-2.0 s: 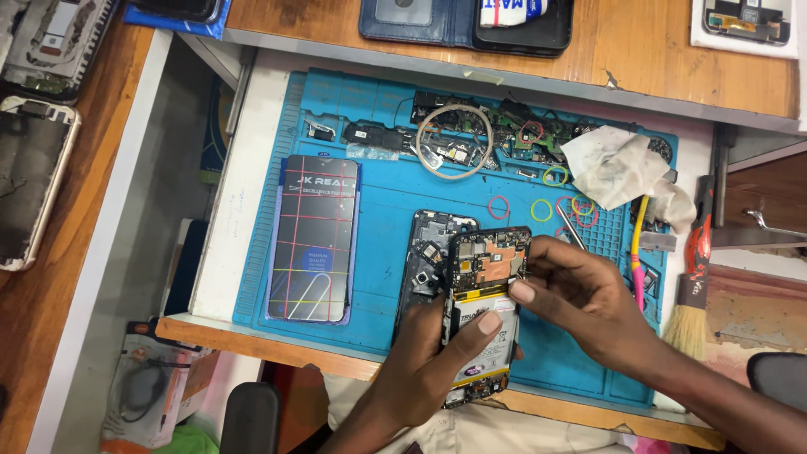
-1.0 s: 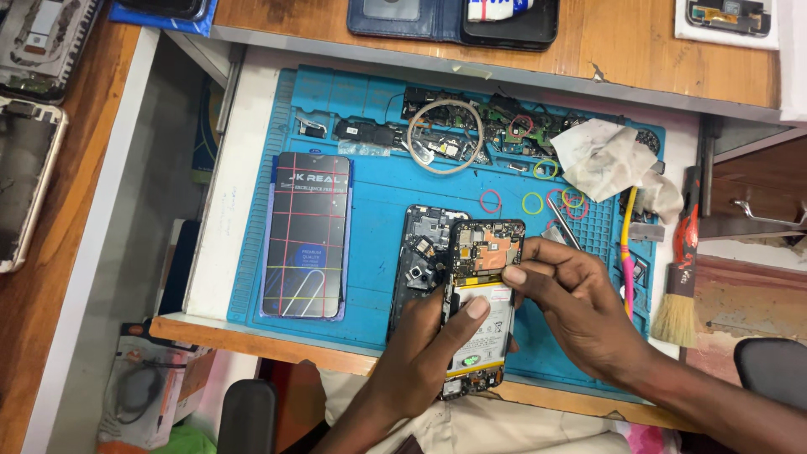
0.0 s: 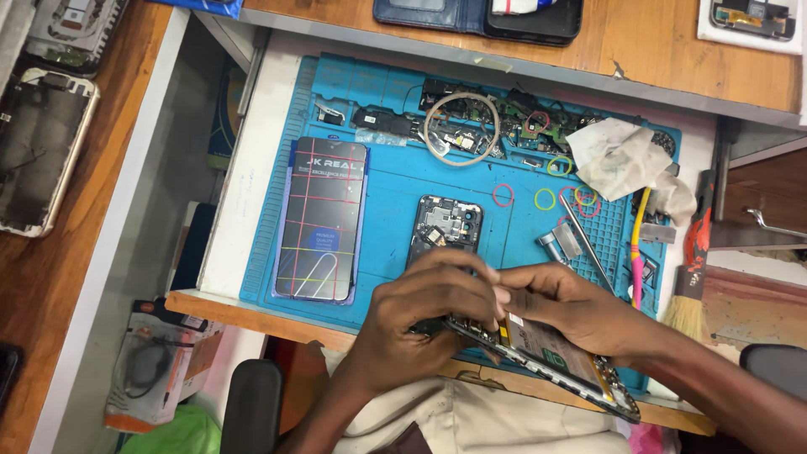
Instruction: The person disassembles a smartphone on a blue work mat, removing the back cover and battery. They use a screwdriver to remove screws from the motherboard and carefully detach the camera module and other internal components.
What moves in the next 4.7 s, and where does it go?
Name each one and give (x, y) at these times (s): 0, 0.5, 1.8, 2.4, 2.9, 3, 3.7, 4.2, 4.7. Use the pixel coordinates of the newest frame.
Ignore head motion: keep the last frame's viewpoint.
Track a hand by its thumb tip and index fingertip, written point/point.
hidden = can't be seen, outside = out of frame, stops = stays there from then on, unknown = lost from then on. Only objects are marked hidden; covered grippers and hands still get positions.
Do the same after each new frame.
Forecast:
opened smartphone with exposed battery and motherboard: (536, 353) (507, 331) (513, 309) (507, 302) stops
gray precision screwdriver: (569, 243) (569, 243) (568, 237) (588, 269) (591, 280) (592, 281) (590, 295) (589, 302) (592, 304)
left hand: (479, 328)/(490, 319) (465, 316)/(483, 310) (495, 310)/(481, 296) (481, 292)/(474, 287) (479, 293)/(476, 289) (478, 293)/(475, 289) (477, 292)/(473, 288) (475, 291)/(474, 291) (481, 294)/(475, 289)
right hand: (498, 299)/(472, 310) (501, 293)/(480, 278) (565, 246)/(553, 228) (569, 284)/(576, 259) (567, 298)/(576, 272) (566, 298)/(577, 273) (556, 302)/(571, 285) (553, 303)/(571, 290) (554, 305)/(574, 293)

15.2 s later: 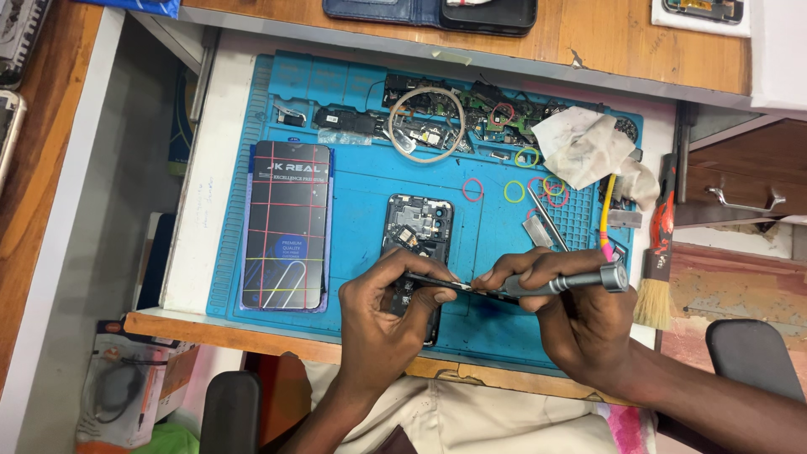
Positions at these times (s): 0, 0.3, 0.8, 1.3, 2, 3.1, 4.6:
opened smartphone with exposed battery and motherboard: (472, 289) (472, 290) (472, 289) (473, 290) (475, 286) (462, 369) (466, 315)
gray precision screwdriver: (554, 285) (555, 284) (555, 284) (556, 286) (558, 276) (550, 241) (550, 241)
left hand: (447, 284)/(446, 281) (447, 286)/(447, 282) (445, 286)/(446, 281) (443, 287)/(447, 282) (451, 283)/(447, 279) (414, 328)/(408, 316) (440, 281)/(464, 270)
right hand: (526, 287)/(536, 276) (527, 286)/(537, 275) (528, 288)/(537, 277) (528, 289)/(540, 276) (531, 290)/(542, 266) (480, 339)/(457, 390) (456, 355)/(465, 366)

